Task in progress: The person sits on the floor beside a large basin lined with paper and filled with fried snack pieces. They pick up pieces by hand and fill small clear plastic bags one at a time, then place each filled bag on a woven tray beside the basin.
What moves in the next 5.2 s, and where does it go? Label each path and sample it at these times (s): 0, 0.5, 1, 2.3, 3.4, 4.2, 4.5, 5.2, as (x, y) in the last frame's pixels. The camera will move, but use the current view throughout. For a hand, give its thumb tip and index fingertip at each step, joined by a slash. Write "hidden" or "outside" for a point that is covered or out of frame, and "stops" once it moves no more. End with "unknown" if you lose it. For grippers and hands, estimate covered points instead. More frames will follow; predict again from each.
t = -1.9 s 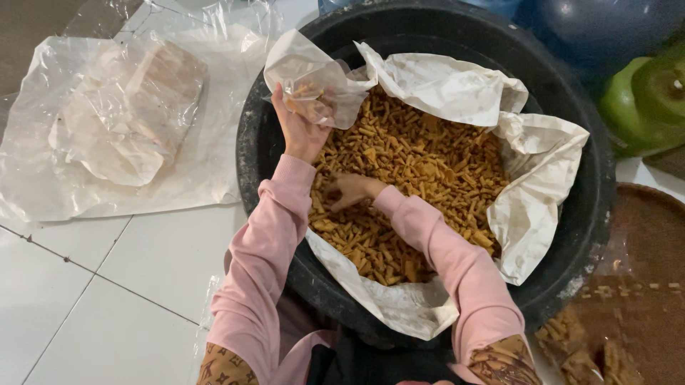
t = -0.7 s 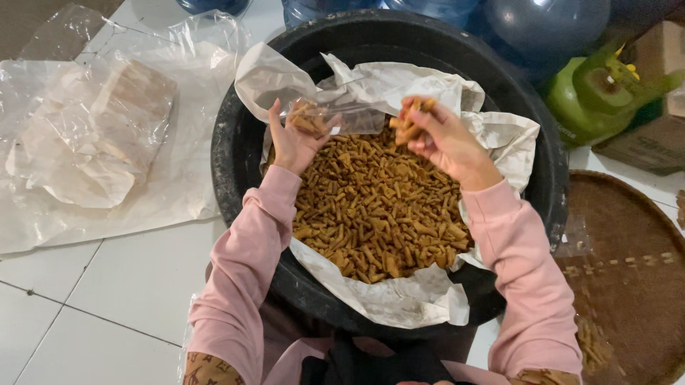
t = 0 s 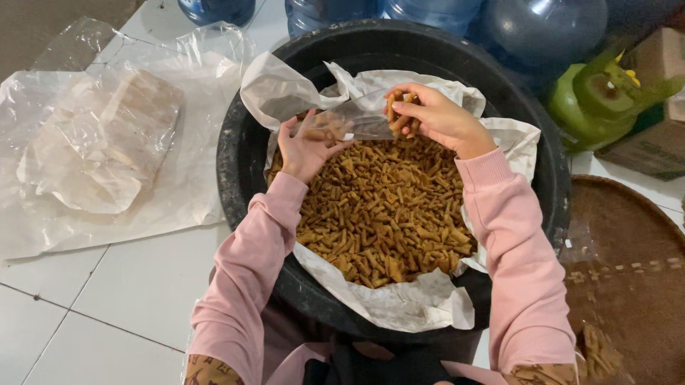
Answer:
clear plastic snack bag: (345, 121) (380, 140) (363, 114) (338, 79) (346, 98) (345, 88) (305, 70) (309, 73)
handful of fried snack sticks: (402, 113) (409, 133) (356, 121) hidden hidden hidden hidden hidden
handful of fried snack sticks: hidden hidden hidden hidden (409, 50) (359, 81) hidden hidden
left hand: (294, 120)/(316, 109) (344, 135)/(354, 118) (329, 126)/(346, 107) (308, 112)/(312, 99) (322, 116)/(326, 104) (316, 113)/(327, 105) (288, 112)/(295, 95) (289, 108)/(296, 95)
right hand: (395, 103)/(387, 103) (407, 154)/(389, 143) (388, 79)/(378, 68) (322, 172)/(312, 147) (405, 71)/(396, 47) (369, 46)/(357, 34) (384, 21)/(390, 17) (312, 179)/(313, 173)

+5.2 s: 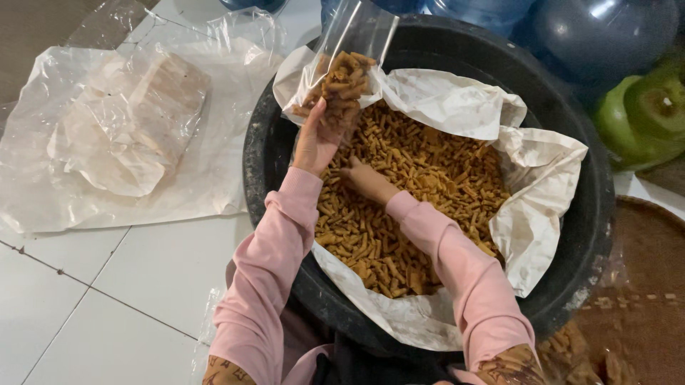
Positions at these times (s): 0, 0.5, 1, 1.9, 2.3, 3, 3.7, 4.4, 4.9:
clear plastic snack bag: (345, 66) (364, 73) (383, 91) (462, 201) (516, 271) outside outside stops
handful of fried snack sticks: hidden (419, 116) (417, 54) hidden hidden hidden hidden hidden hidden
left hand: (321, 103)/(329, 89) (347, 114)/(349, 95) (359, 130)/(363, 106) (431, 206)/(435, 210) (476, 248)/(492, 263) (503, 225)/(518, 250) (164, 211)/(174, 202) (230, 258)/(218, 261) (209, 260)/(204, 258)
right hand: (336, 176)/(337, 169) (422, 108)/(420, 104) (431, 41)/(422, 32) (568, 208)/(583, 215) (598, 276)/(615, 290) outside outside (368, 262)/(366, 254) (384, 248)/(380, 242)

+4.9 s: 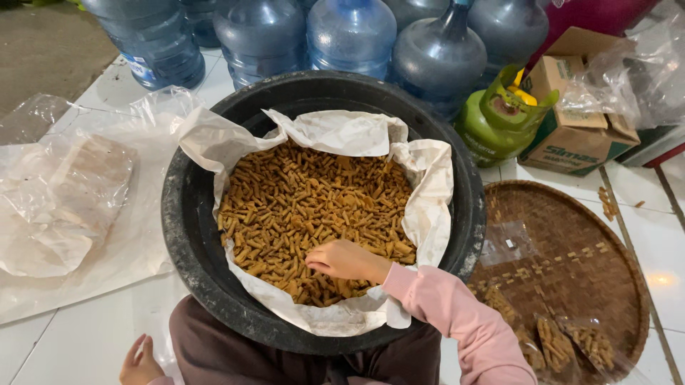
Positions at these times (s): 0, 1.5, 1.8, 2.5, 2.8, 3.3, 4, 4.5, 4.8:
clear plastic snack bag: hidden (313, 191) (309, 192) (333, 264) (331, 230) (334, 222) (315, 182) (280, 178) (227, 168)
left hand: (147, 326)/(142, 326) (296, 188)/(297, 184) (306, 199)/(306, 192) (350, 258)/(359, 253) (345, 229)/(354, 211) (329, 238)/(317, 175) (287, 180)/(275, 160) (243, 160)/(241, 152) (155, 170)/(182, 151)
right hand: (312, 268)/(309, 264) (348, 200)/(348, 192) (350, 211)/(339, 196) (326, 268)/(326, 267) (320, 247)/(319, 210) (327, 232)/(322, 189) (309, 201)/(307, 176) (271, 199)/(256, 186) (322, 170)/(308, 171)

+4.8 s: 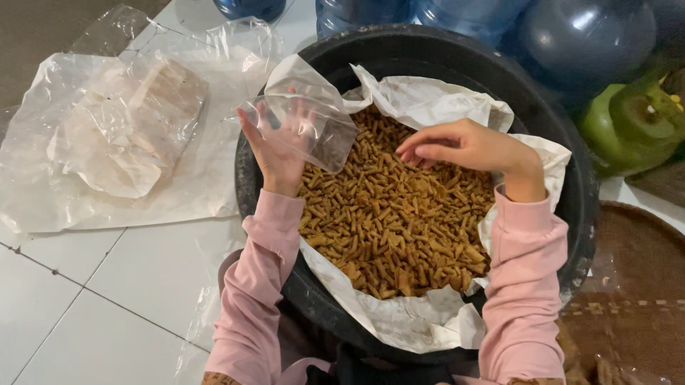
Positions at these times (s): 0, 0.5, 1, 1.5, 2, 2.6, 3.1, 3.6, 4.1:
clear plastic snack bag: (308, 126) (328, 141) (334, 139) (332, 135) (335, 137) (342, 139) (366, 151) (373, 157) (370, 165)
handful of fried snack sticks: hidden hidden hidden hidden hidden hidden (409, 214) (424, 167) (395, 173)
left hand: (238, 116)/(263, 97) (268, 113)/(300, 104) (274, 112)/(304, 103) (275, 111)/(303, 104) (279, 112)/(304, 103) (286, 111)/(308, 102) (333, 128)/(331, 134) (345, 136)/(353, 141) (346, 143)/(373, 156)
right hand: (422, 154)/(402, 150) (338, 165)/(338, 162) (336, 175)/(333, 172) (333, 196)/(324, 188) (339, 214)/(324, 193) (344, 204)/(333, 181) (404, 226)/(395, 213) (416, 181)/(415, 160) (413, 186)/(386, 160)

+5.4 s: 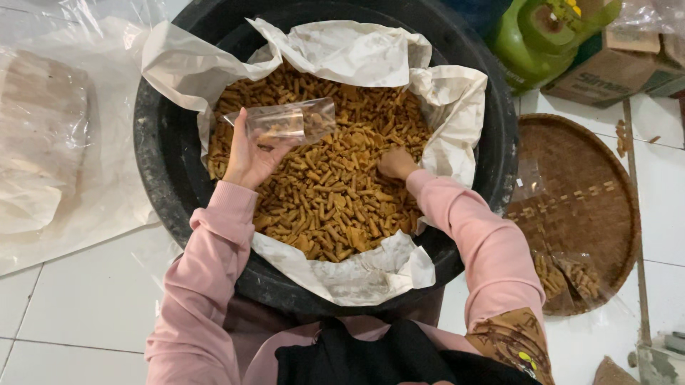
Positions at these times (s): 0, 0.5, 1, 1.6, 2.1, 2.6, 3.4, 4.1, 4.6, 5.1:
clear plastic snack bag: (284, 123) (278, 123) (271, 110) (288, 121) (334, 111) (331, 111) (339, 112) (354, 93) (366, 78) (310, 55)
handful of fried snack sticks: hidden hidden hidden hidden hidden (396, 151) (367, 114) (344, 94) hidden hidden
left hand: (240, 109)/(277, 119) (236, 107)/(269, 113) (217, 87)/(250, 87) (249, 101)/(276, 111) (297, 92)/(318, 105) (290, 97)/(311, 107) (304, 99)/(332, 104) (305, 85)/(348, 86) (319, 99)/(333, 99) (275, 80)/(296, 69)
right hand: (373, 158)/(384, 162) (376, 154)/(385, 159) (366, 164)/(368, 173) (373, 185)/(370, 184) (372, 194)/(369, 181) (389, 155)/(380, 150) (360, 124)/(353, 104) (418, 88)/(358, 70) (413, 45)/(416, 32) (390, 115)/(380, 102)

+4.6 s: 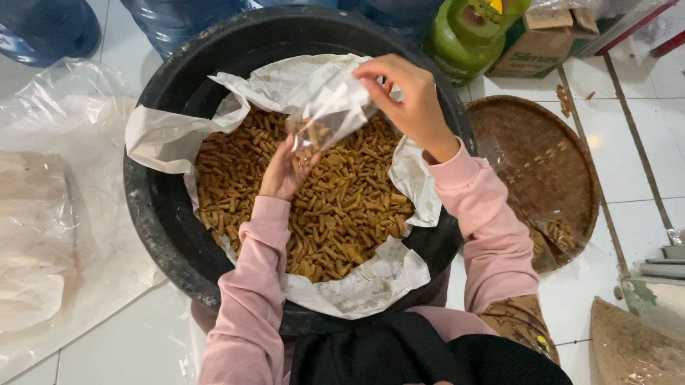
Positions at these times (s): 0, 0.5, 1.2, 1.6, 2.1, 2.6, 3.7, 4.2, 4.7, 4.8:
clear plastic snack bag: (330, 112) (274, 98) (291, 100) (292, 98) (293, 99) (293, 98) (294, 107) (303, 120) (321, 118) (322, 117)
handful of fried snack sticks: hidden hidden hidden hidden hidden hidden (340, 127) (369, 74) (369, 80) (368, 80)
left hand: (290, 134)/(303, 130) (247, 128)/(264, 112) (259, 130)/(273, 119) (259, 129)/(275, 118) (260, 128)/(277, 118) (261, 128)/(278, 118) (266, 127)/(276, 117) (274, 122)/(285, 116) (288, 123)/(308, 117) (291, 123)/(311, 118)
right hand: (364, 86)/(364, 77) (357, 131)/(345, 121) (342, 123)/(343, 101) (343, 119)/(344, 98) (328, 104)/(342, 96) (330, 114)/(332, 103) (324, 130)/(322, 123) (370, 79)/(363, 64) (366, 89)/(356, 75) (364, 90)/(355, 78)

